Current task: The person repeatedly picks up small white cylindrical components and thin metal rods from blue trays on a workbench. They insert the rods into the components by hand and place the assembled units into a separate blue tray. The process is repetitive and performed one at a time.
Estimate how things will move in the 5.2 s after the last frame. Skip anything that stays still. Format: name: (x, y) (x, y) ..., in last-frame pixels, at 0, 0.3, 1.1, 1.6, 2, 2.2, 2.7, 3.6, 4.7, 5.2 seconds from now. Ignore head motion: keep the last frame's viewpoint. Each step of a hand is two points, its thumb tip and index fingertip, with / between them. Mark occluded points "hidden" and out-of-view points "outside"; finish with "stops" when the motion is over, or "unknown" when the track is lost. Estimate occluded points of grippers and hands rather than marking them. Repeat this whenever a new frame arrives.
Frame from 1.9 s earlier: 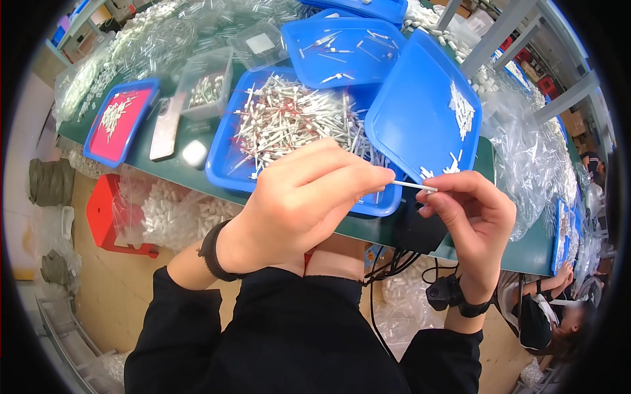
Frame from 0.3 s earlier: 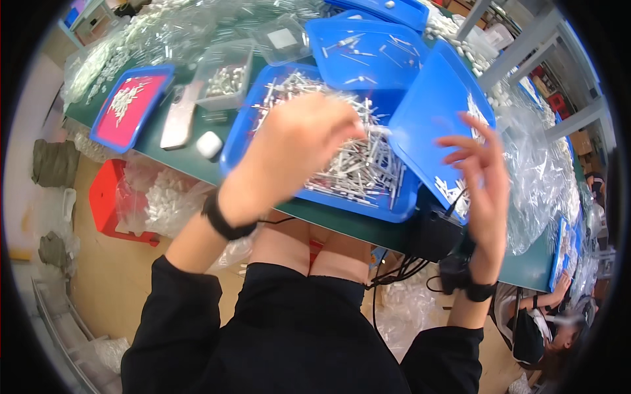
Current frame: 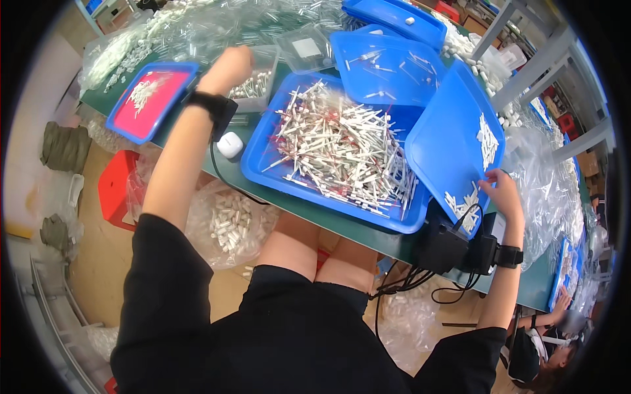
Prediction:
thin rod with white collar: hidden hidden hidden (410, 144) (434, 205) (433, 208) (426, 217) hidden hidden hidden
small white cylindrical sleeve: hidden hidden (473, 191) (495, 169) (472, 219) (470, 224) (435, 221) hidden hidden hidden
left hand: (248, 71)/(254, 67) (254, 85)/(256, 87) (249, 43)/(249, 42) (365, 145)/(376, 137) (405, 191)/(408, 190) (406, 194)/(410, 191) (415, 217)/(423, 207) (252, 83)/(262, 79) (260, 64)/(261, 61) (253, 25)/(253, 26)
right hand: (483, 181)/(488, 174) (472, 182)/(475, 179) (475, 195)/(478, 188) (497, 178)/(494, 169) (473, 222)/(469, 210) (468, 226)/(467, 212) (430, 226)/(442, 219) (476, 189)/(479, 183) (503, 180)/(506, 168) (514, 188)/(516, 172)

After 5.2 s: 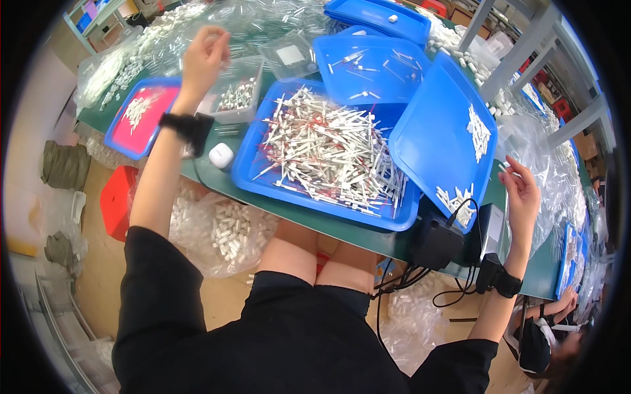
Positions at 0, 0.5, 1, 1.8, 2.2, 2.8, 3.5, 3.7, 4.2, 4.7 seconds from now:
thin rod with white collar: hidden (448, 182) (434, 195) (413, 185) (411, 199) (412, 215) (408, 230) (402, 227) hidden hidden
small white cylindrical sleeve: (503, 166) (460, 187) (461, 201) (432, 191) (429, 205) (426, 221) (421, 237) (415, 234) hidden hidden
left hand: (228, 39)/(229, 39) (401, 172)/(436, 168) (400, 191)/(417, 181) (394, 187)/(402, 174) (378, 197)/(394, 202) (388, 223)/(396, 206) (386, 229)/(396, 224) (382, 227)/(393, 222) (259, 77)/(262, 67) (234, 93)/(230, 91)
right hand: (507, 174)/(508, 158) (463, 191)/(464, 175) (471, 204)/(469, 189) (440, 194)/(443, 187) (429, 209)/(431, 200) (427, 219)/(433, 213) (418, 233)/(426, 228) (411, 233)/(415, 216) (487, 158)/(491, 149) (469, 169)/(473, 163)

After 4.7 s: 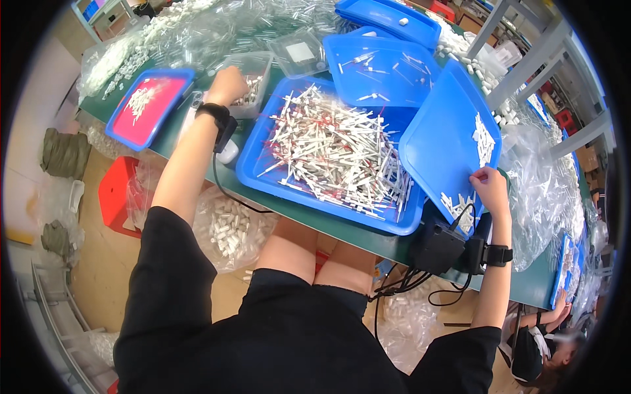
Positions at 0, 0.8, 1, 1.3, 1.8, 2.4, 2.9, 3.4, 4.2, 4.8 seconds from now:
thin rod with white collar and red wire: hidden hidden hidden (378, 169) (378, 183) (410, 217) (410, 228) (408, 235) hidden hidden
small white cylindrical sleeve: hidden hidden hidden hidden hidden (463, 226) (424, 227) (419, 236) hidden hidden
left hand: (244, 86)/(240, 83) (329, 97)/(352, 77) (363, 147)/(382, 129) (379, 172)/(385, 179) (377, 191)/(392, 188) (394, 221)/(401, 208) (395, 229)/(412, 219) (391, 232)/(401, 224) (254, 91)/(250, 87) (254, 49)/(255, 46)
right hand: (474, 178)/(478, 173) (463, 206)/(467, 199) (468, 199)/(471, 193) (477, 206)/(483, 197) (475, 200)/(477, 197) (462, 233)/(459, 218) (429, 230)/(436, 223) (411, 240)/(429, 232) (477, 205)/(480, 201) (493, 188)/(494, 188)

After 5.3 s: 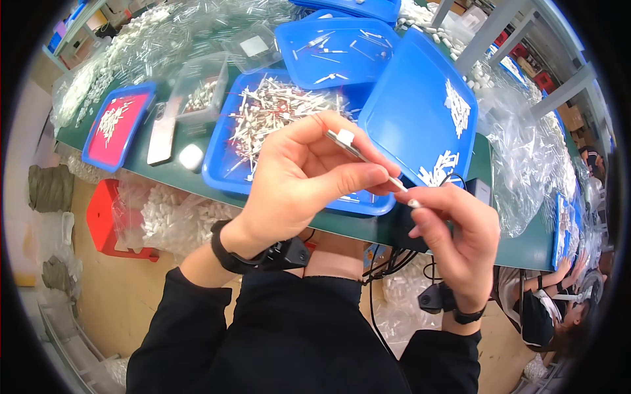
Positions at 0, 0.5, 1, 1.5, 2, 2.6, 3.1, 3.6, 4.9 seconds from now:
thin rod with white collar and red wire: (361, 156) (365, 177) (379, 189) (374, 204) hidden hidden hidden hidden hidden
small white cylindrical sleeve: (414, 204) (417, 206) (408, 197) (388, 207) hidden hidden hidden hidden hidden
thin rod with white collar and red wire: hidden hidden hidden hidden hidden hidden hidden (198, 70) (390, 180)
small white cylindrical sleeve: hidden hidden hidden hidden hidden hidden (435, 157) (461, 139) (408, 184)
left hand: (378, 177)/(365, 150) (381, 192)/(372, 174) (355, 198)/(364, 176) (355, 201)/(368, 193) (222, 84)/(216, 77) (216, 90)/(218, 88) (218, 93)/(215, 96) (201, 59)/(199, 62) (380, 191)/(383, 167)
right hand: (414, 213)/(407, 195) (414, 211)/(405, 193) (410, 202)/(411, 194) (385, 211)/(386, 190) (470, 156)/(471, 153) (446, 167)/(451, 164) (439, 164)/(441, 157) (464, 144)/(461, 139) (409, 191)/(407, 182)

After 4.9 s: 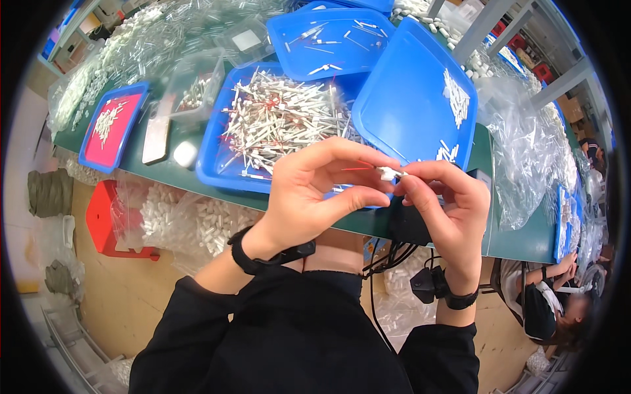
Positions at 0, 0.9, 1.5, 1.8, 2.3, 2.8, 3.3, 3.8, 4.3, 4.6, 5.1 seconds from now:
thin rod with white collar and red wire: (383, 171) (369, 196) hidden hidden hidden hidden hidden hidden hidden hidden hidden
small white cylindrical sleeve: (402, 175) (383, 199) hidden hidden hidden hidden hidden hidden hidden hidden hidden
thin rod with white collar and red wire: hidden hidden hidden hidden hidden (399, 191) (369, 194) (376, 197) (375, 200) (364, 193) (361, 183)
small white cylindrical sleeve: hidden hidden hidden hidden (489, 131) (421, 197) (407, 193) (401, 202) (393, 205) (397, 200) (387, 198)
left hand: (372, 183)/(374, 158) (353, 198)/(362, 188) (201, 84)/(197, 80) (205, 90)/(203, 89) (250, 83)/(256, 70) (368, 191)/(377, 179) (375, 218)/(385, 187) (368, 200)/(368, 187) (362, 208)/(361, 192) (361, 203)/(371, 186) (349, 189)/(341, 164)
right hand: (404, 182)/(401, 173) (377, 205)/(385, 184) (453, 159)/(460, 158) (448, 156)/(453, 153) (489, 144)/(485, 136) (423, 202)/(419, 185) (417, 192)/(414, 187) (397, 202)/(404, 195) (386, 205)/(398, 196) (391, 205)/(391, 194) (387, 205)/(383, 191)

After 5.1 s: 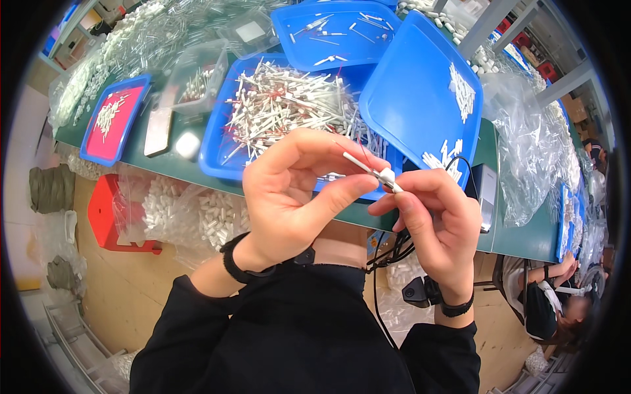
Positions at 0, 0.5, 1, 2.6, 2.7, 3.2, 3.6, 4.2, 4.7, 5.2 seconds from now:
thin rod with white collar and red wire: (373, 172) (364, 165) (376, 193) (396, 211) (396, 214) (385, 218) (385, 218) hidden hidden hidden
small white cylindrical sleeve: (397, 189) (397, 201) (415, 232) (418, 229) (418, 226) (406, 224) (400, 223) hidden hidden hidden
left hand: (360, 179)/(353, 152) (344, 172)/(310, 115) (351, 197)/(319, 124) (370, 214)/(353, 202) (372, 218)/(356, 208) (373, 231)/(353, 219) (371, 226)/(356, 222) (269, 63)/(271, 56) (204, 88)/(203, 81) (206, 80)/(203, 77)
right hand: (397, 197)/(393, 182) (397, 208)/(390, 194) (405, 240)/(402, 219) (418, 234)/(416, 217) (406, 227)/(413, 214) (396, 225)/(402, 215) (388, 223)/(400, 209) (468, 131)/(473, 108) (458, 147)/(462, 139) (458, 139)/(459, 130)

